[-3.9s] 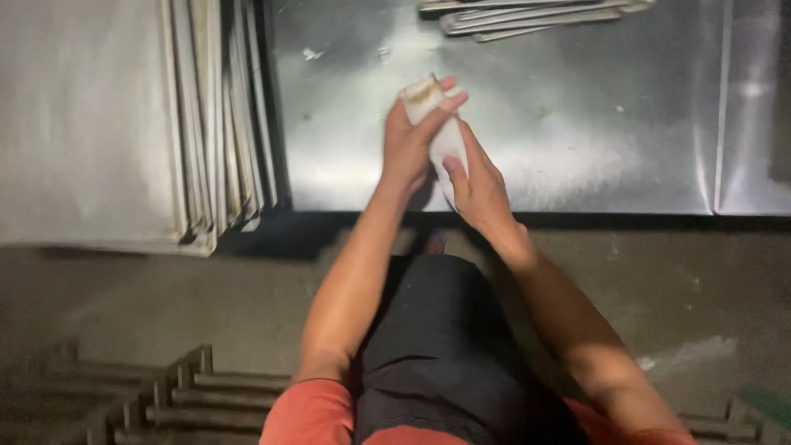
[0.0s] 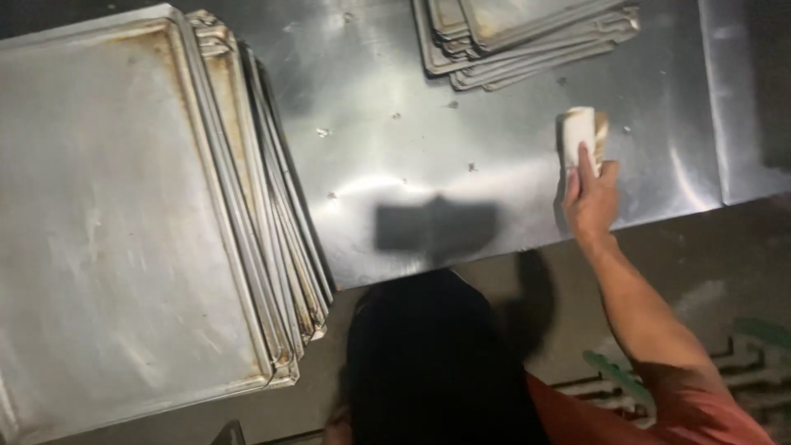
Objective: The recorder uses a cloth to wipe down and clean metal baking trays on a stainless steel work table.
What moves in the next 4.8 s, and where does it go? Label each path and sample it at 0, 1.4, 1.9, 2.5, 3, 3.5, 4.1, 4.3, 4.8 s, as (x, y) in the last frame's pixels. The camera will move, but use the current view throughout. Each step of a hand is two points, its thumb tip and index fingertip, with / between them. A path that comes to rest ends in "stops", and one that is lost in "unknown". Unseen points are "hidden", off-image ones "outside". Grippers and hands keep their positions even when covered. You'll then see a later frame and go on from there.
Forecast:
folded white cloth: (581, 142) (635, 293) (417, 332) (263, 375) (67, 351) outside outside outside outside
metal baking tray with yellow-stained rim: (105, 222) (105, 222) (105, 222) (105, 222) (105, 222) (82, 177) (110, 206) (97, 203) (111, 204)
right hand: (561, 175)/(567, 149) (578, 310)/(603, 309) (425, 343)/(418, 323) (279, 400)/(283, 374) (129, 393)/(87, 378) outside (24, 116)/outside (39, 106)/outside outside

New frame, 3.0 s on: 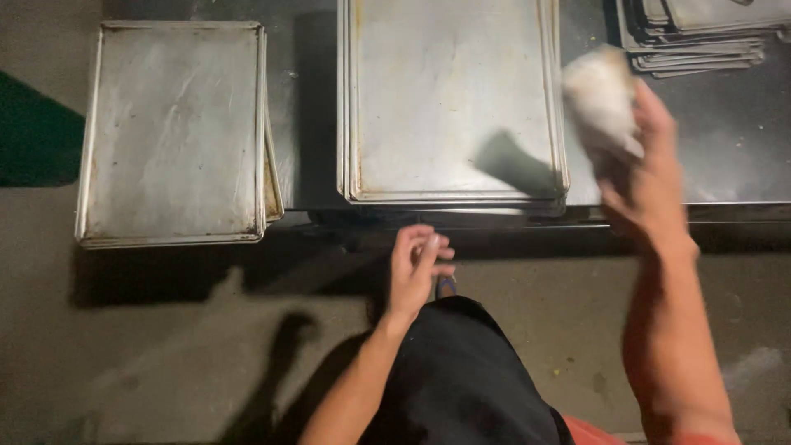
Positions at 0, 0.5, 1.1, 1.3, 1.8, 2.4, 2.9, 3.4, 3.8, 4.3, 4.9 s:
folded white cloth: (602, 101) (453, 168) outside outside outside outside (466, 171) (553, 132) outside (711, 55) (418, 95)
metal baking tray with yellow-stained rim: (451, 74) (450, 74) (460, 80) (460, 70) (463, 73) (452, 78) (442, 72) (463, 71) (469, 67) (561, 19) (447, 74)
left hand: (431, 240)/(431, 232) (425, 198)/(427, 202) (432, 207)/(424, 204) (434, 195)/(425, 191) (434, 195)/(428, 193) (423, 192)/(420, 194) (417, 200)/(416, 192) (421, 192)/(417, 191) (404, 224)/(406, 238) (574, 166)/(580, 84) (402, 165)/(407, 147)
right hand: (596, 159)/(616, 118) (451, 189)/(448, 153) (521, 1)/outside (525, 0)/outside (450, 7)/outside outside (483, 188)/(490, 173) (556, 150)/(551, 117) outside (727, 51)/(700, 50) (453, 120)/(428, 65)

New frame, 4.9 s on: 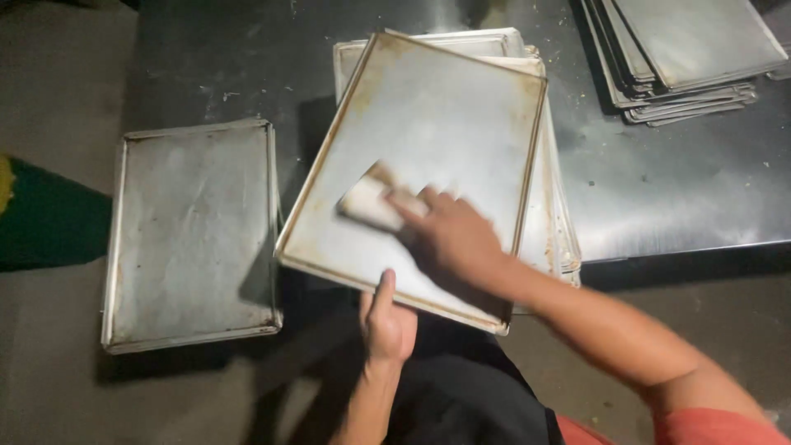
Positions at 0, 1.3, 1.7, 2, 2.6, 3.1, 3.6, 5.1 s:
folded white cloth: (389, 208) (521, 183) (464, 202) (465, 205) (458, 213) (523, 185) (422, 282) (349, 138)
metal baking tray with yellow-stained rim: (418, 179) (127, 266) (193, 226) (192, 228) (199, 214) (171, 201) stops
metal baking tray with rusty corners: (525, 198) (525, 198) (525, 198) (525, 198) (525, 198) (525, 198) (428, 178) (422, 190)
left hand: (380, 275)/(386, 249) (100, 370)/(104, 336) (199, 329)/(211, 287) (194, 312)/(147, 330) (187, 292)/(187, 327) (197, 327)/(186, 337) (418, 315)/(413, 297) (414, 303)/(385, 295)
right hand: (426, 227)/(396, 181) (514, 202)/(520, 156) (460, 211)/(468, 171) (461, 213)/(469, 175) (452, 216)/(459, 177) (517, 221)/(522, 165) (447, 305)/(418, 271) (358, 171)/(340, 145)

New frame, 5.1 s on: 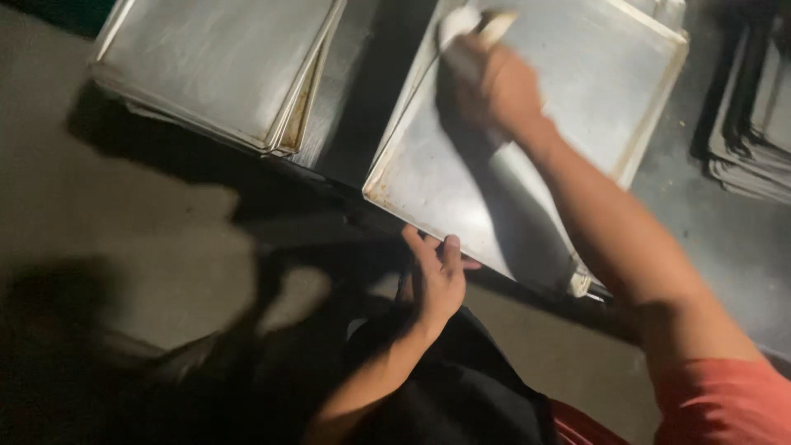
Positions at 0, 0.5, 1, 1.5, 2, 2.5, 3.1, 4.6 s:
folded white cloth: (476, 40) (573, 286) (676, 141) (501, 109) (512, 239) outside (521, 204) outside
metal baking tray with rusty corners: (531, 130) (518, 134) (530, 136) (529, 161) (499, 163) (558, 151) (518, 175) (692, 10)
left hand: (454, 240)/(425, 221) (443, 239)/(430, 211) (444, 244)/(429, 220) (441, 259)/(429, 237) (400, 277)/(394, 239) (533, 281)/(599, 265) (429, 226)/(444, 203) (689, 190)/outside
right hand: (463, 82)/(462, 42) (552, 324)/(540, 284) (643, 158)/(652, 134) (513, 118)/(508, 92) (521, 257)/(503, 225) outside (506, 219)/(533, 158) outside

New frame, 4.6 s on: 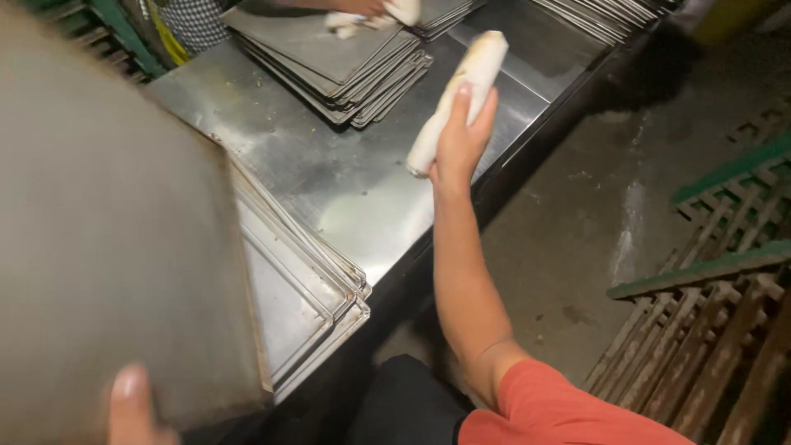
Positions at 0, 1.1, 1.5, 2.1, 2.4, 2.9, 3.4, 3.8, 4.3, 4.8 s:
folded white cloth: (457, 101) (385, 238) (350, 303) (216, 366) (203, 422) (173, 332) (156, 394) outside (294, 267) (229, 152)
metal baking tray with rusty corners: (111, 235) outside outside outside stops
dented metal baking tray: (284, 290) (284, 290) (284, 290) (131, 355) (114, 347) (121, 332) (72, 370) (96, 373) (93, 378) (96, 428)
left hand: (115, 415)/(41, 344) outside outside outside/(269, 439) outside/(244, 427) (245, 440)/(249, 421) outside (240, 438)/outside (228, 433)/(211, 442) outside

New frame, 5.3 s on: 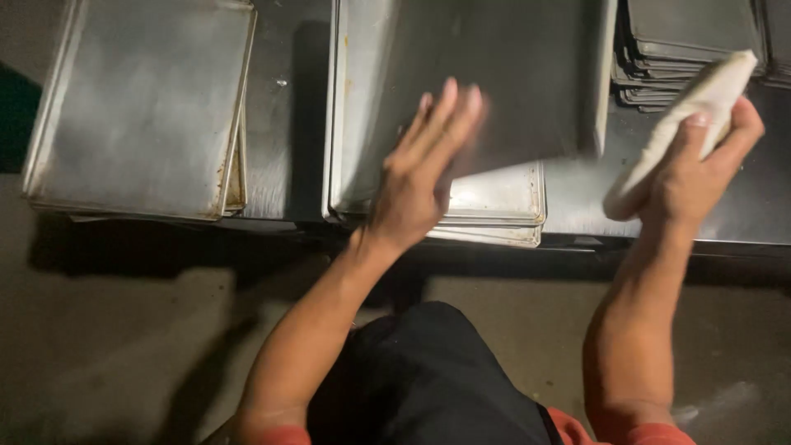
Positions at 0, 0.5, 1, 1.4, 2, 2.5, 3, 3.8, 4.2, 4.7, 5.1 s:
folded white cloth: (680, 130) (448, 136) (324, 211) (325, 260) (519, 218) (482, 127) (392, 196) outside (361, 85) (344, 45) (390, 224)
dented metal baking tray: (494, 68) (426, 150) (416, 203) (393, 196) (136, 121) stops
metal baking tray with pale rim: (402, 105) (402, 105) (402, 105) (402, 105) (402, 105) (402, 105) (390, 107) (399, 76) (414, 84) (397, 102) (396, 127)
left hand: (432, 172)/(472, 122) (386, 255)/(390, 232) (401, 319)/(403, 285) (358, 303)/(352, 281) (123, 205)/(138, 160) (283, 207)/(277, 205) (379, 229)/(376, 228) (383, 219)/(365, 208) (382, 219)/(367, 208) (376, 215)/(358, 200) (378, 229)/(366, 214)
right hand: (688, 123)/(719, 100) (446, 155)/(438, 130) (349, 214)/(331, 199) (359, 254)/(304, 231) (516, 229)/(521, 194) (475, 151)/(485, 110) (388, 209)/(385, 174) (471, 11)/outside (372, 99)/(351, 73) (336, 53)/(333, 30) (390, 231)/(380, 208)

